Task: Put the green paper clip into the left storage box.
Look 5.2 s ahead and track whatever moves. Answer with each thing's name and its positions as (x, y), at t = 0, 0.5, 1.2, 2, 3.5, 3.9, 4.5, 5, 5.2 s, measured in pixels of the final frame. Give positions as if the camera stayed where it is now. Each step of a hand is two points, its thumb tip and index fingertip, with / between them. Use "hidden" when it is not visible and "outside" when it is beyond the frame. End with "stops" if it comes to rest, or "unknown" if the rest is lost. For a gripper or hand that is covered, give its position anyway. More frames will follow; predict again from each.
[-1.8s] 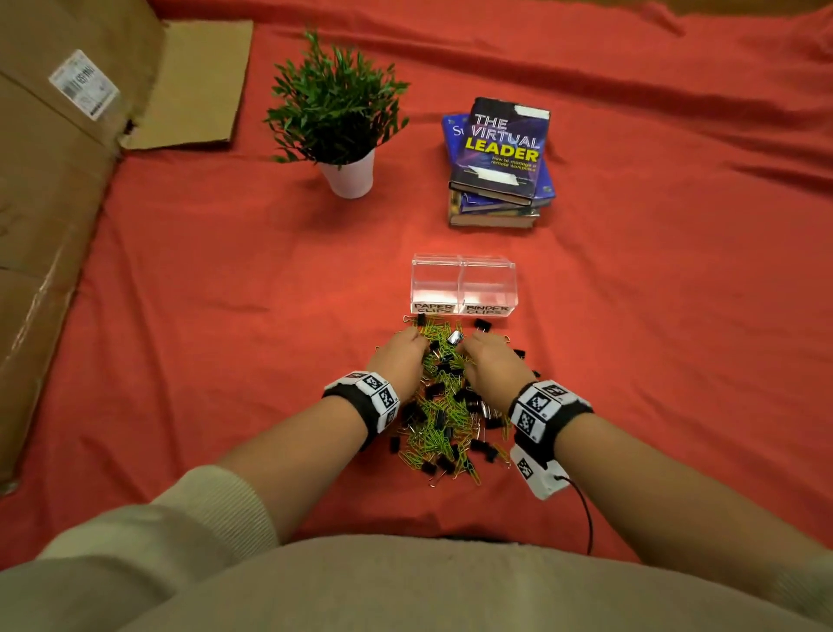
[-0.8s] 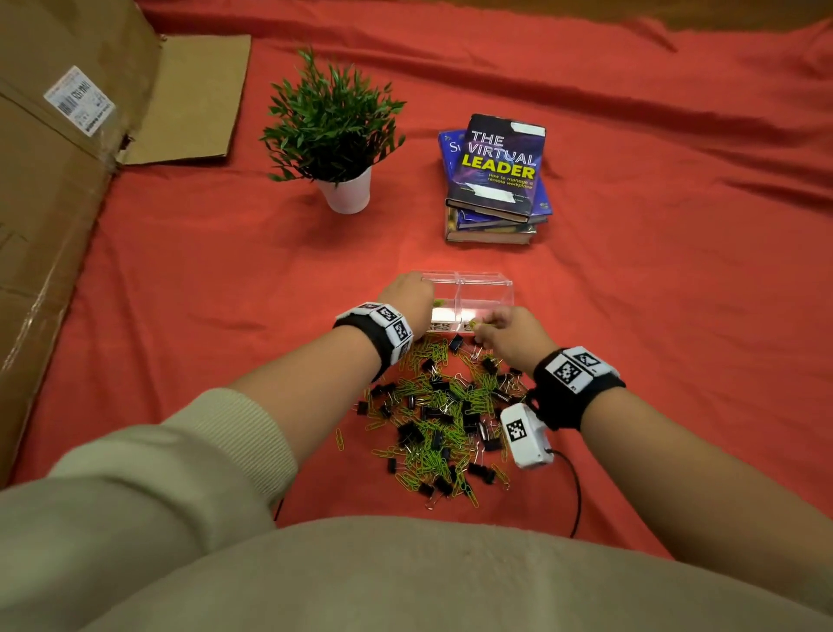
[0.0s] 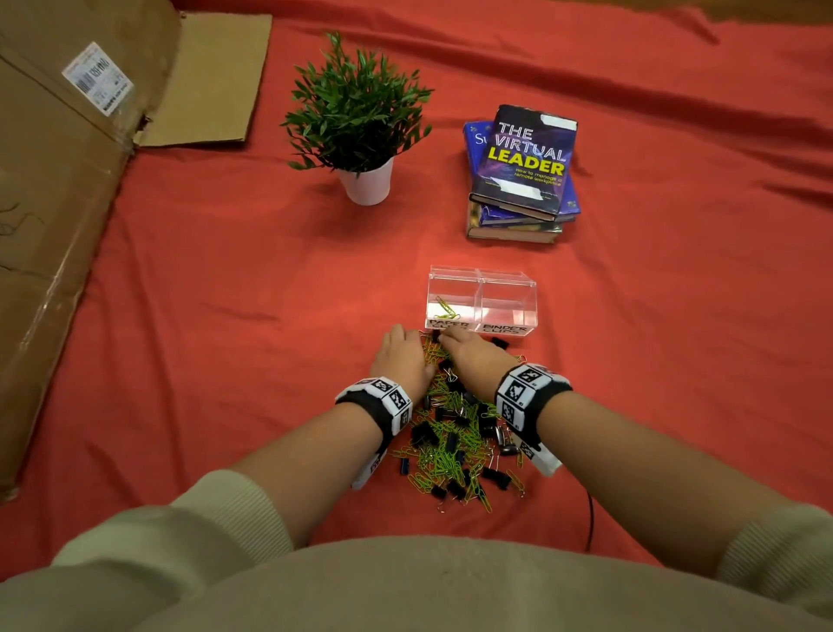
left hand: (434, 361)/(416, 339) (424, 362)/(426, 355) (433, 322)/(433, 323) (426, 357)/(431, 356) (420, 368)/(417, 364) (428, 388)/(431, 373) (428, 386)/(424, 381) (436, 321)/(437, 324) (456, 289)/(456, 290)
right hand: (473, 373)/(440, 332) (468, 365)/(466, 357) (464, 299)/(466, 301) (459, 375)/(463, 371) (485, 400)/(481, 387) (484, 388)/(488, 397) (455, 291)/(459, 294) (450, 371)/(450, 372) (468, 389)/(470, 379)

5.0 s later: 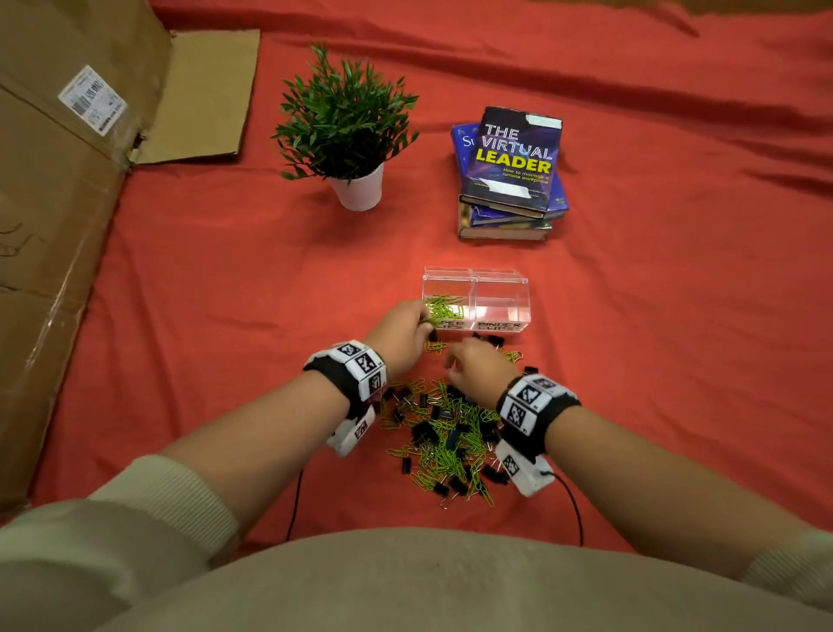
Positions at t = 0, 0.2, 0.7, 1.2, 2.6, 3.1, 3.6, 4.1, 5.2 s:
left hand: (431, 321)/(432, 324) (449, 289)/(450, 290) (421, 353)/(424, 353) (410, 388)/(414, 385) (375, 382)/(388, 367) (381, 383)/(385, 377) (387, 391)/(380, 381) (400, 348)/(397, 346) (413, 360)/(430, 349)
right hand: (448, 369)/(448, 370) (466, 387)/(468, 377) (442, 393)/(442, 379) (451, 397)/(444, 395) (446, 379)/(450, 393) (424, 411)/(429, 403) (444, 355)/(453, 364) (448, 304)/(446, 299) (455, 383)/(443, 375)

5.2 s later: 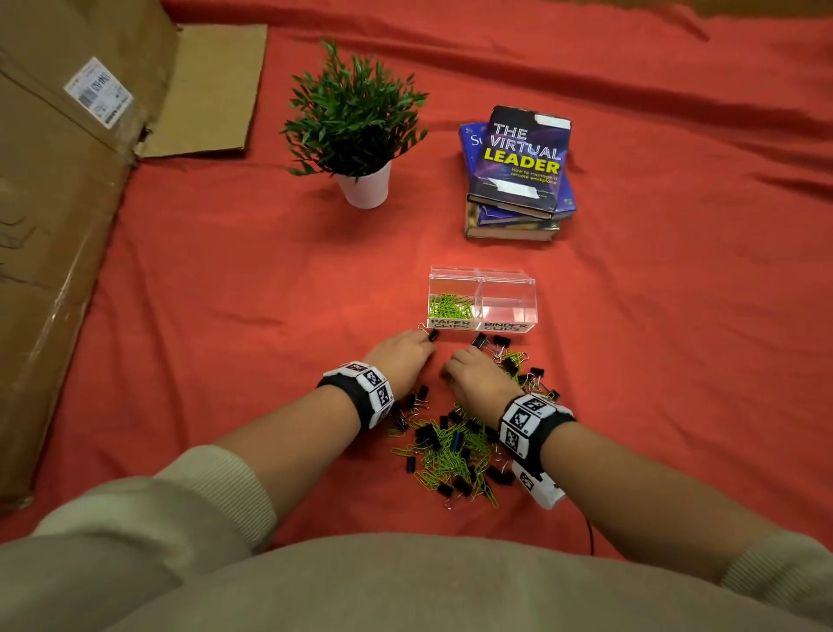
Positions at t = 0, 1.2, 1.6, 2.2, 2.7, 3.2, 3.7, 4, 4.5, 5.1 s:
left hand: (417, 360)/(434, 348) (394, 388)/(390, 385) (355, 375)/(372, 381) (373, 387)/(384, 374) (383, 402)/(385, 389) (396, 440)/(382, 408) (398, 427)/(389, 414) (393, 426)/(388, 412) (365, 392)/(369, 389) (371, 390)/(355, 412)
right hand: (459, 384)/(448, 375) (425, 370)/(430, 381) (430, 383)/(430, 374) (437, 385)/(425, 370) (420, 405)/(425, 397) (433, 387)/(424, 378) (410, 424)/(412, 420) (435, 397)/(436, 400) (431, 412)/(437, 414) (389, 408)/(390, 412)

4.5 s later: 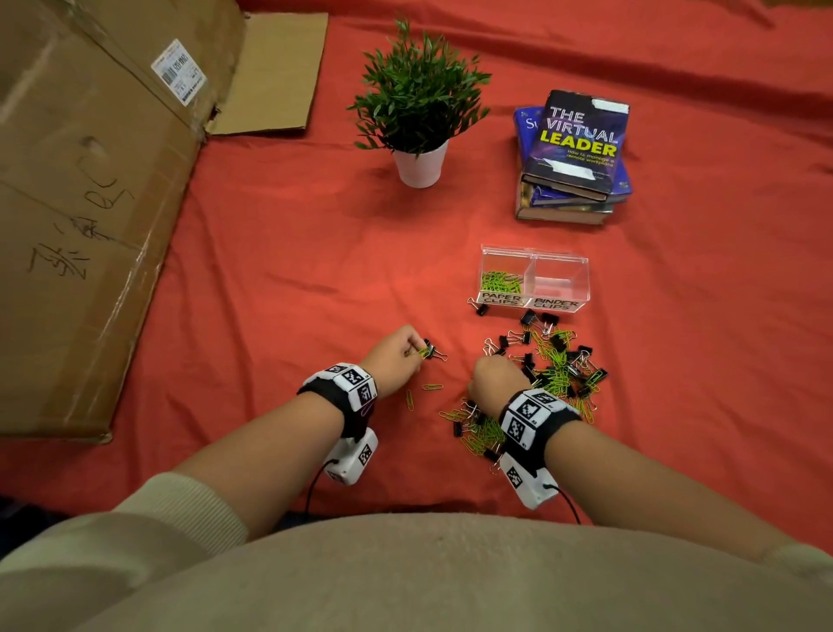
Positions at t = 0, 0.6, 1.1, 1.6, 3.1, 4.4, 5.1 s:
left hand: (418, 357)/(424, 353) (424, 354)/(410, 373) (410, 398)/(415, 386) (410, 394)/(405, 391) (508, 281)/(510, 282) (469, 345)/(470, 336) (472, 404)/(473, 390)
right hand: (480, 381)/(484, 385) (440, 374)/(441, 377) (435, 387)/(437, 383) (464, 359)/(472, 369) (541, 305)/(531, 307) (521, 388)/(517, 388) (501, 378)/(497, 370)

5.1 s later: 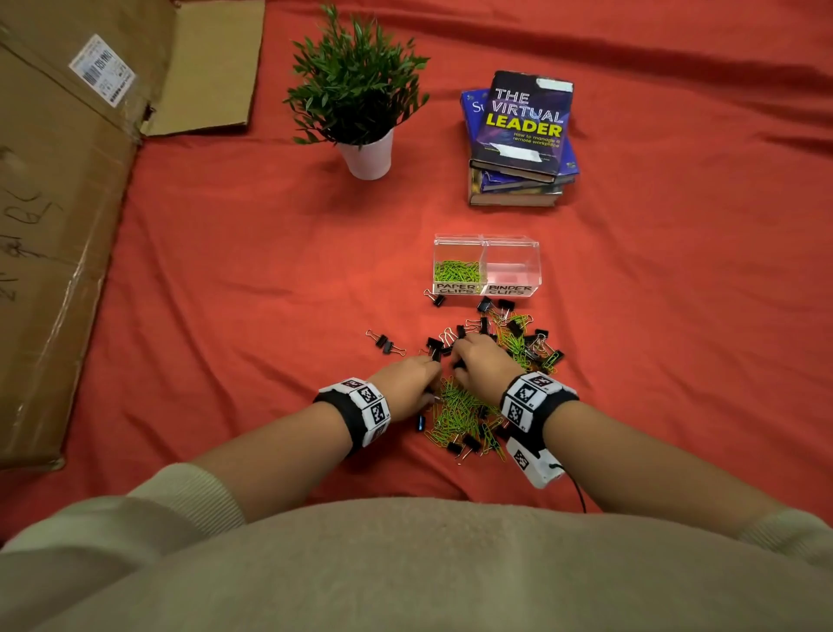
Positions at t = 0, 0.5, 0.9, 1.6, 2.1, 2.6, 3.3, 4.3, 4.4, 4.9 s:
bunch of green paper clips: hidden hidden hidden (484, 361) (478, 367) (483, 341) (491, 304) hidden hidden hidden
left hand: (432, 396)/(432, 382) (430, 375)/(424, 366) (435, 387)/(432, 378) (440, 389)/(456, 378) (454, 399)/(453, 382) (447, 393)/(446, 381) (455, 263)/(457, 256) (444, 429)/(465, 408) (449, 420)/(460, 407) (445, 409)/(441, 379)
right hand: (459, 368)/(456, 360) (462, 406)/(439, 383) (472, 418)/(468, 409) (489, 361)/(476, 356) (484, 384)/(481, 382) (483, 396)/(475, 386) (493, 315)/(496, 323) (474, 361)/(464, 367) (478, 394)/(474, 392) (467, 412)/(467, 376)

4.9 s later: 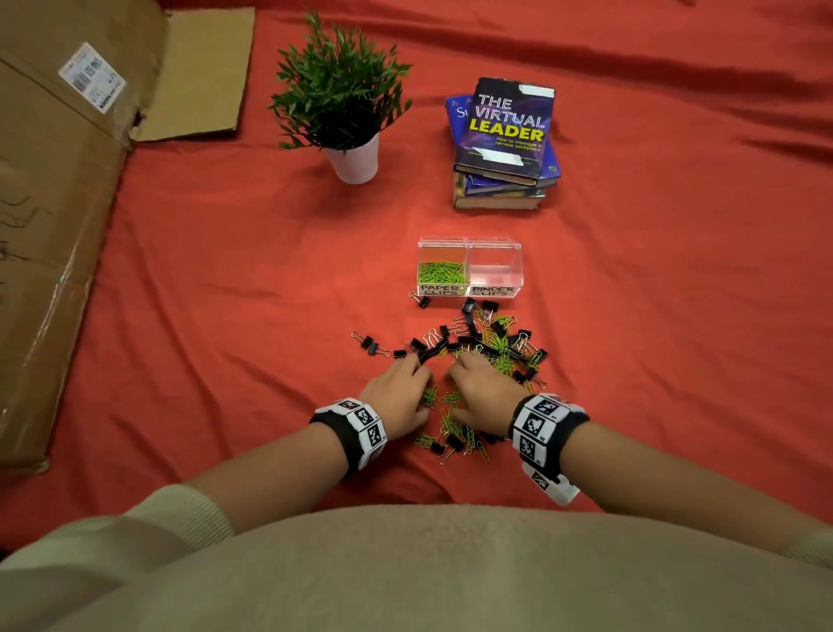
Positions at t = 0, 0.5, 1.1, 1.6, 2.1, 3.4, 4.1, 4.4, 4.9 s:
bunch of green paper clips: hidden hidden hidden hidden hidden (446, 383) (431, 400) (424, 407) hidden
left hand: (428, 409)/(425, 379) (426, 396)/(421, 389) (414, 393)/(425, 382) (415, 326)/(419, 319) (438, 277)/(435, 261) (403, 379)/(403, 378) (397, 380)/(393, 382) (395, 404)/(397, 393) (397, 406)/(396, 386)
right hand: (450, 412)/(450, 376) (457, 409)/(444, 395) (456, 317)/(455, 307) (454, 271)/(443, 257) (457, 377)/(449, 377) (444, 368)/(431, 373) (427, 407)/(426, 399) (428, 414)/(424, 408) (429, 427)/(438, 426)

